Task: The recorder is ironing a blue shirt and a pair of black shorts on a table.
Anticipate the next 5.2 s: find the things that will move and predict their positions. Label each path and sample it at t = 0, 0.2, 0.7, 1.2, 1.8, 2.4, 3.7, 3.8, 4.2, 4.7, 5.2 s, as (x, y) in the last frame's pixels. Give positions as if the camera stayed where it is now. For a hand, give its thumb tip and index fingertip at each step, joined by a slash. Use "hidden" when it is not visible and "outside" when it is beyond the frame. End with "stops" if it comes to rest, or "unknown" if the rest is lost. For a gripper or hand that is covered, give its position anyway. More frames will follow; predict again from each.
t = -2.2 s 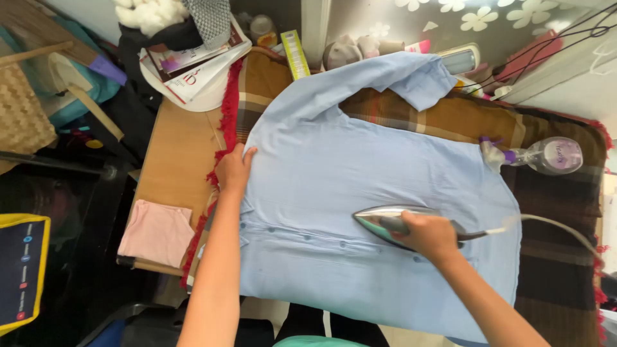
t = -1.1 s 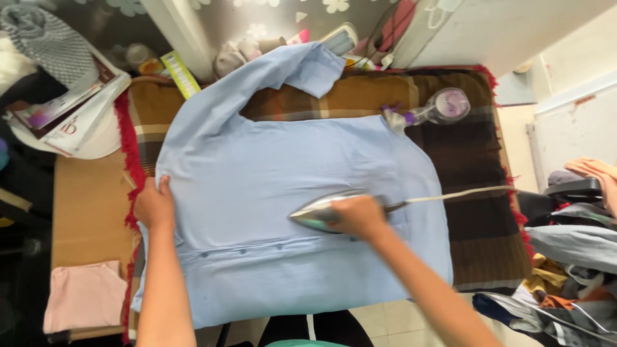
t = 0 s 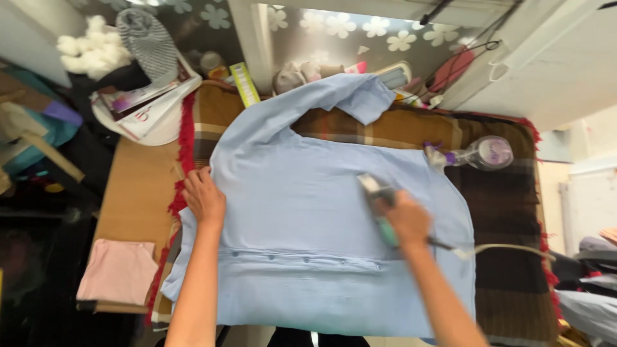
light blue shirt: (323, 207) (323, 207) (323, 207) (323, 207) (323, 207) (323, 207) (323, 207) (323, 207) (315, 213) (327, 226) (317, 269)
gray and teal clothes iron: (384, 210) (419, 209) (362, 169) (351, 168) (373, 209) (428, 189) (470, 237) stops
left hand: (212, 184)/(207, 171) (232, 177)/(227, 160) (294, 176)/(286, 153) (297, 169)/(286, 147) (305, 169)/(293, 146) (325, 174)/(319, 148) (198, 309)/(191, 295) (173, 329)/(156, 318) (167, 345)/(154, 346) outside outside
right hand: (379, 200)/(398, 202) (415, 197)/(438, 203) (352, 167)/(368, 159) (343, 170)/(357, 163) (370, 210)/(384, 205) (421, 184)/(440, 184) (378, 289)/(390, 262) (388, 287)/(403, 261) (236, 262)/(226, 243) (180, 233)/(142, 234) (321, 193)/(310, 184)

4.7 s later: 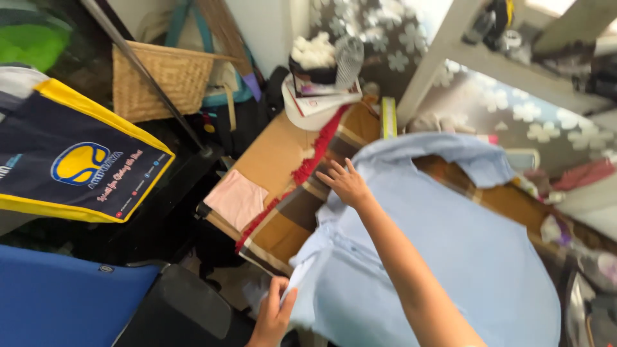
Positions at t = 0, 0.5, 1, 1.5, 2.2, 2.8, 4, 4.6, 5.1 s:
light blue shirt: (434, 246) (406, 279) (461, 219) (580, 248) outside (510, 280) (480, 257) stops
yellow-green box: (389, 118) (389, 118) (389, 118) (389, 118) (389, 118) (389, 118) (386, 121) (472, 254) outside
left hand: (293, 291)/(289, 288) (278, 306)/(276, 293) (403, 104)/(395, 92) outside outside (473, 85)/(490, 80) (401, 137)/(389, 135) (459, 238)/(485, 230) (470, 250)/(478, 236)
right hand: (338, 186)/(318, 172) (488, 193)/(484, 183) outside outside unknown

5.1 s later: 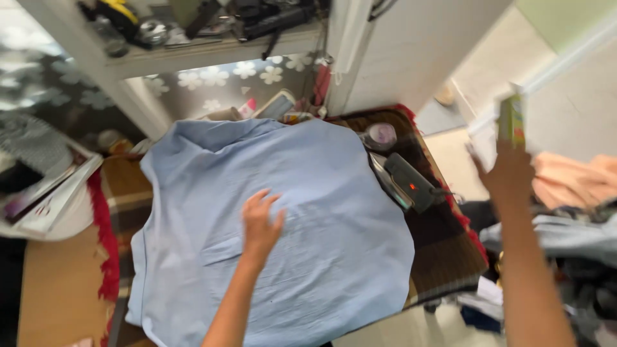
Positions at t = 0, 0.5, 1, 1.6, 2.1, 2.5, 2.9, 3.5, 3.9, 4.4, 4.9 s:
light blue shirt: (284, 227) (284, 227) (284, 227) (284, 227) (284, 227) (284, 227) (284, 227) (284, 227) (284, 227) (284, 227) (279, 207)
gray and teal clothes iron: (405, 183) (439, 148) (444, 163) (444, 163) (444, 163) (444, 163) (444, 163) (444, 163) (444, 163) (446, 177) (266, 270)
clear spray bottle with purple nozzle: (380, 137) (380, 137) (396, 100) (416, 118) (351, 177) (425, 190) (416, 291) (456, 212) (383, 107) (380, 126) (380, 126)
yellow-green box: (511, 122) (489, 169) stops
left hand: (282, 213)/(277, 197) (221, 295)/(195, 298) (255, 250)/(240, 239) (277, 231)/(251, 219) (222, 256)/(212, 249) (182, 287)/(179, 280) (201, 274)/(201, 266) (230, 249)/(233, 242) (218, 260)/(206, 255) (203, 326)/(200, 328) outside
right hand: (456, 164)/(485, 142) (437, 141)/(451, 136) (391, 109)/(387, 97) (403, 91)/(415, 88) (326, 158)/(312, 155) (400, 161)/(387, 155) (378, 263)/(368, 261) (424, 189)/(416, 170) (380, 125)/(390, 91) (443, 175)/(465, 159) (278, 257)/(287, 244)

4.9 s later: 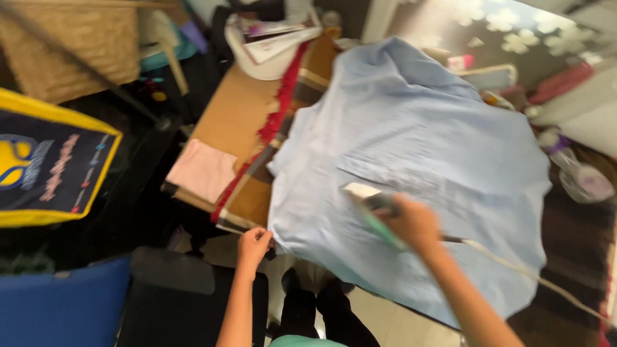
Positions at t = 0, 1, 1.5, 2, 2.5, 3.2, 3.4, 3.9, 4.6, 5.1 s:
gray and teal clothes iron: (381, 214) (377, 206) (448, 242) (375, 240) (465, 278) (472, 301) (452, 290) (527, 276) (434, 241) (384, 243)
left hand: (270, 231)/(270, 236) (263, 232)/(259, 234) (287, 170)/(277, 176) (295, 181)/(280, 190) (293, 179)/(280, 187) (265, 191)/(255, 196) (323, 211)/(322, 199) (367, 221)/(364, 219) (261, 207)/(242, 191) (316, 187)/(303, 165)
right hand: (382, 211)/(394, 207) (370, 203)/(384, 201) (438, 235)/(454, 244) (367, 243)/(379, 236) (456, 284)/(470, 275) (465, 304)/(477, 297) (439, 286)/(453, 279) (510, 259)/(530, 266) (422, 228)/(434, 227) (382, 237)/(393, 236)

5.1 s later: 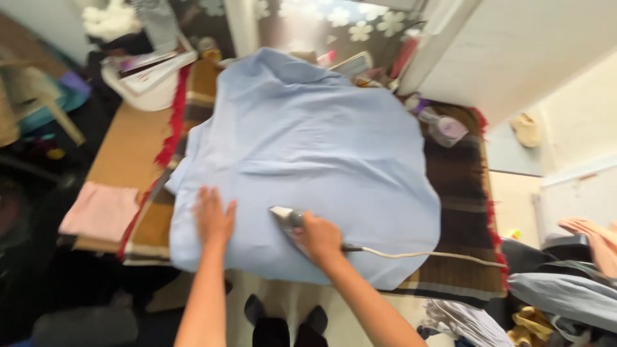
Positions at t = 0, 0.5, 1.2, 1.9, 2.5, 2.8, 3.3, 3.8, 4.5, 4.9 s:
light blue shirt: (304, 173) (304, 173) (304, 173) (310, 176) (311, 196) (314, 183) (314, 183) (314, 183) (314, 183) (308, 179)
gray and teal clothes iron: (299, 231) (389, 206) (466, 182) (476, 204) (476, 204) (476, 204) (478, 202) (269, 160) (249, 181) (284, 113)
left hand: (235, 201)/(216, 184) (235, 199)/(212, 182) (232, 198)/(210, 182) (182, 228)/(179, 237) (181, 256)/(166, 252) (273, 233)/(272, 220) (223, 178)/(215, 169) (211, 144)/(198, 149) (203, 128)/(194, 134) (206, 110)/(200, 114)
right hand: (306, 226)/(316, 221) (384, 200)/(393, 199) (455, 188)/(486, 176) (398, 251)/(405, 253) (402, 290)/(420, 291) (408, 241)/(425, 228) (474, 192)/(501, 190) (278, 167)/(290, 159) (257, 182)/(265, 174) (288, 119)/(299, 111)

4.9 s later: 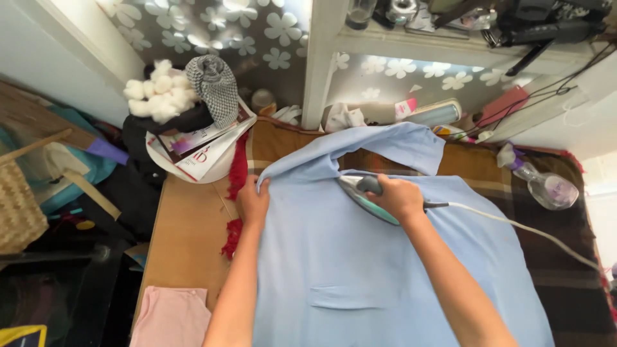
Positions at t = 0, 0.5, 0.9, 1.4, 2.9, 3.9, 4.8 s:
light blue shirt: (381, 255) (377, 255) (377, 248) (377, 248) (377, 248) (354, 255) outside
gray and teal clothes iron: (374, 198) (371, 189) (372, 266) (420, 279) (473, 246) hidden hidden
left hand: (267, 176)/(259, 179) (274, 173)/(265, 174) (339, 201)/(338, 177) (355, 189)/(354, 168) (357, 185)/(360, 161) (199, 346)/(174, 346) outside
right hand: (369, 194)/(383, 184) (359, 190)/(376, 184) (369, 270)/(382, 265) (413, 269)/(429, 266) (462, 238)/(474, 239) (392, 305)/(393, 298) outside

